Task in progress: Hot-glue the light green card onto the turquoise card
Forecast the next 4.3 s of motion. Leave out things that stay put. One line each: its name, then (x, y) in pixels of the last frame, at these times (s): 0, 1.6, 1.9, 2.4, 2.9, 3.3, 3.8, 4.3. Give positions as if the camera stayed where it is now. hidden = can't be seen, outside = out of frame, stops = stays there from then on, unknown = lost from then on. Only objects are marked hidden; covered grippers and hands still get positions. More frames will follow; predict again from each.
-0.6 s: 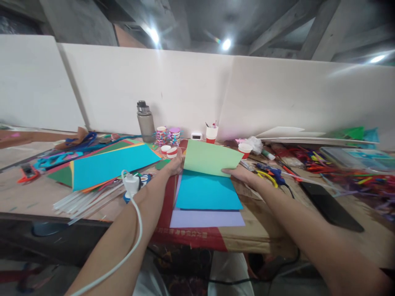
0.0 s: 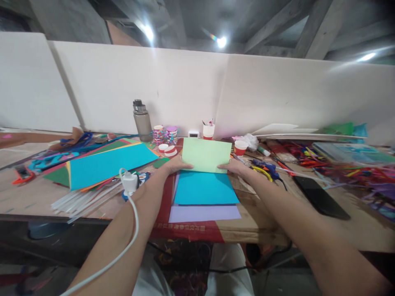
blue hot glue gun: (267, 169) hidden (219, 167) (208, 167) (218, 166) (230, 168) (238, 167) (235, 166)

